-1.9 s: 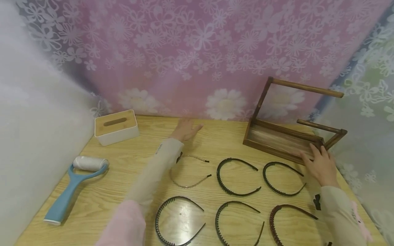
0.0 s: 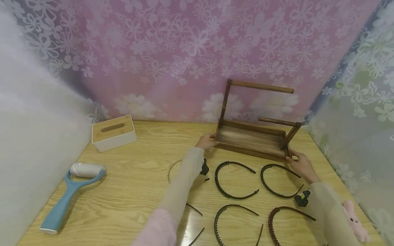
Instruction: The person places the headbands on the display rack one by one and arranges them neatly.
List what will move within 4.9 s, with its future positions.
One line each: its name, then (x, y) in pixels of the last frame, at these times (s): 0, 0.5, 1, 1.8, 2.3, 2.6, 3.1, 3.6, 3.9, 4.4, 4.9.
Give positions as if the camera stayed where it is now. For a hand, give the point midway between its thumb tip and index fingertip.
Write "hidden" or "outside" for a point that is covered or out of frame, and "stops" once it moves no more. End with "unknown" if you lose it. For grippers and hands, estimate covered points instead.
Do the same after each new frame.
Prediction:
wooden display rack: (254, 137) (235, 136) (218, 136) (206, 138) stops
black toothed headband: (262, 174) (262, 174) (262, 174) (262, 174) (262, 174) (262, 174) (262, 174) (262, 174) (262, 173) (267, 155) (269, 143)
left hand: (222, 137) (204, 139) (186, 142) (175, 146) stops
right hand: (291, 152) (272, 150) (255, 150) (245, 150) (244, 150) (244, 150) (259, 163) (271, 186) (271, 186) (270, 165) (274, 142)

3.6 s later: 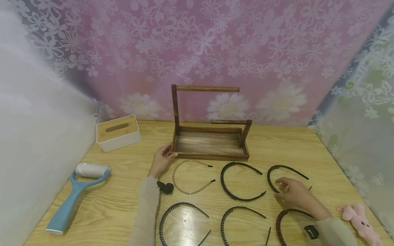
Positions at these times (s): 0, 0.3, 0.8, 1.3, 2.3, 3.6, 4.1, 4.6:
black toothed headband: (268, 176) (269, 175) (275, 156) (277, 144) (255, 97) (187, 98) (179, 96) (179, 97)
right hand: (278, 188) (278, 188) (277, 167) (282, 143) (259, 93) (190, 93) (183, 94) (189, 114)

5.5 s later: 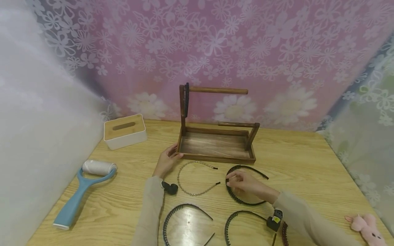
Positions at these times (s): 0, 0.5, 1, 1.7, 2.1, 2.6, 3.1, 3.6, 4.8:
black toothed headband: (227, 179) (227, 180) (231, 174) (255, 162) (267, 159) (271, 139) (265, 121) (252, 104) (201, 100)
right hand: (230, 180) (235, 196) (239, 189) (258, 170) (270, 160) (275, 142) (268, 124) (257, 106) (205, 101)

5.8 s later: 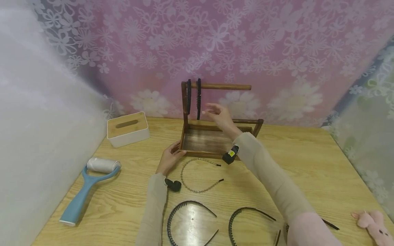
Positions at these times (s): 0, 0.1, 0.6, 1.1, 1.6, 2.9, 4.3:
thin gold headband: (182, 174) (182, 174) (182, 174) (182, 174) (182, 173) (206, 160) (274, 125)
right hand: (208, 109) (207, 116) (203, 147) (192, 183) (197, 190) (220, 177) (276, 127)

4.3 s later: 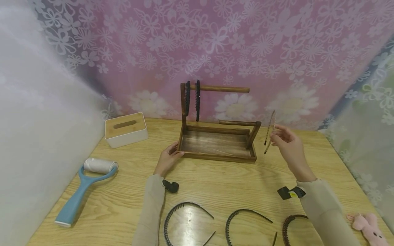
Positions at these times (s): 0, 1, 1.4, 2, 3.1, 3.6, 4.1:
thin gold headband: (272, 127) (256, 100) (241, 98) (214, 97) (204, 95) stops
right hand: (274, 129) (258, 106) (243, 103) (219, 101) (214, 113) (225, 143) unknown

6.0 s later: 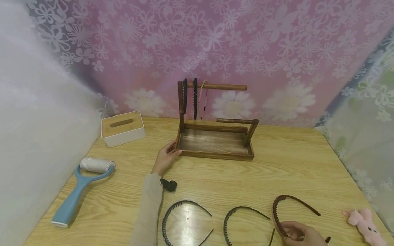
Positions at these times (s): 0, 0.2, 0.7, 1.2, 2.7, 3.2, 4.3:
brown toothed headband: (275, 208) (272, 195) (272, 162) (272, 136) (222, 98) (215, 99) (212, 96)
right hand: (284, 230) (280, 215) (275, 169) (276, 137) (227, 93) (218, 92) (221, 104)

